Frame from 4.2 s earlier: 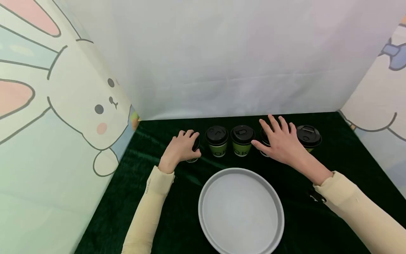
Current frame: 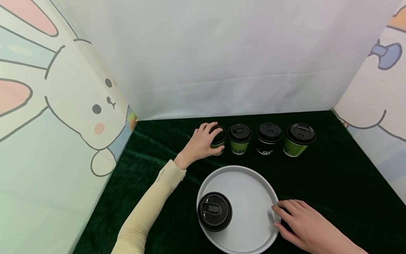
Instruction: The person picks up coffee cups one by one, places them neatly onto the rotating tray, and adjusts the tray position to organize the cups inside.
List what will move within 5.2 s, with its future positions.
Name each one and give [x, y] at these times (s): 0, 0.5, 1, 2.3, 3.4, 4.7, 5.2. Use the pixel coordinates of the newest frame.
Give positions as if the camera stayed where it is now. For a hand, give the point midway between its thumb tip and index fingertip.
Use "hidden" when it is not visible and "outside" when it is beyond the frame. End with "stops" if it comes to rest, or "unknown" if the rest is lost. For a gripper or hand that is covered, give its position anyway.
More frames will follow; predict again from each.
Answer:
green coffee cup with black lid: [216, 140] [217, 140] [214, 140] [252, 216] [246, 233] stops
left hand: [223, 139] [221, 137] [217, 137] [264, 228] [256, 251] [259, 250] [265, 211]
right hand: [275, 222] [275, 226] [275, 212] [262, 184] unknown

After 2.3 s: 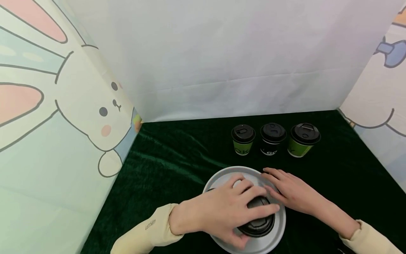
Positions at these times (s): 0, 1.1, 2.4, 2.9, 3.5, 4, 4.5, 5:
green coffee cup with black lid: [256, 216] [250, 233] stops
left hand: [268, 227] [260, 251] [263, 249] [269, 211] [251, 144] [246, 136] [249, 137] [250, 138]

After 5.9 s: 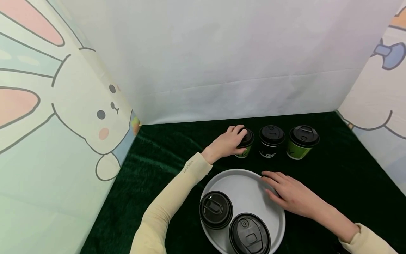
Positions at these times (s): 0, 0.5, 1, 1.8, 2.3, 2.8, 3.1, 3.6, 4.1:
green coffee cup with black lid: [216, 210] [216, 210] [216, 210] [215, 201] [215, 194] [216, 189] stops
green coffee cup with black lid: [249, 234] [249, 234] [249, 234] [238, 234] [226, 230] [221, 227] [220, 230] hidden hidden
green coffee cup with black lid: [243, 143] [245, 146] [248, 151] [253, 158] [253, 166] [254, 192] [258, 210] [261, 225] [262, 231]
left hand: [248, 142] [251, 142] [255, 150] [260, 158] [260, 167] [264, 198] [268, 221] [273, 240] [275, 248]
right hand: [265, 188] [265, 189] [264, 190] [274, 204] [279, 218] [277, 224] stops

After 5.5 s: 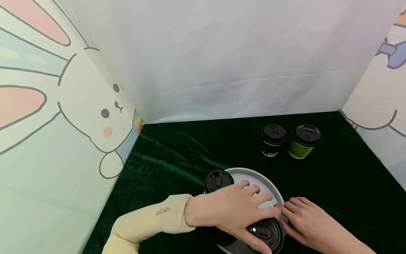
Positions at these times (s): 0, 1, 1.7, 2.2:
left hand: [276, 234] [257, 138] [276, 141] [279, 138]
right hand: [278, 222] [264, 195] [261, 194] [266, 200]

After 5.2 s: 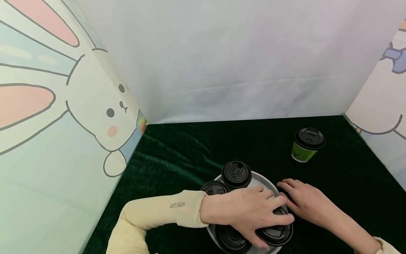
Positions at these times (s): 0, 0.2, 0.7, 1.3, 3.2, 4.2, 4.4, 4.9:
green coffee cup with black lid: [237, 177] [237, 177] [237, 177] [237, 177] [264, 188] stops
green coffee cup with black lid: [214, 194] [214, 194] [214, 194] [214, 194] [234, 177] [226, 177] stops
green coffee cup with black lid: [233, 233] [233, 233] [233, 233] [233, 233] [214, 198] stops
black coffee cup with white lettering: [273, 225] [272, 227] [274, 227] [273, 227] [232, 231] stops
left hand: [284, 239] [283, 242] [283, 241] [286, 237] [286, 157] [319, 145] stops
right hand: [281, 195] [281, 194] [279, 195] [275, 193] [283, 243] [282, 224] stops

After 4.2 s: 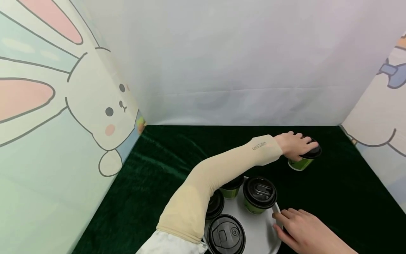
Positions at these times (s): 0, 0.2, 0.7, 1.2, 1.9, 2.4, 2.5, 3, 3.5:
green coffee cup with black lid: [304, 154] [304, 154] [304, 154] [304, 154] [298, 157] [290, 206] [289, 209] [278, 229] [272, 238]
left hand: [316, 154] [317, 152] [317, 153] [319, 155] [306, 162] [295, 216] [295, 220] [287, 244] [280, 252]

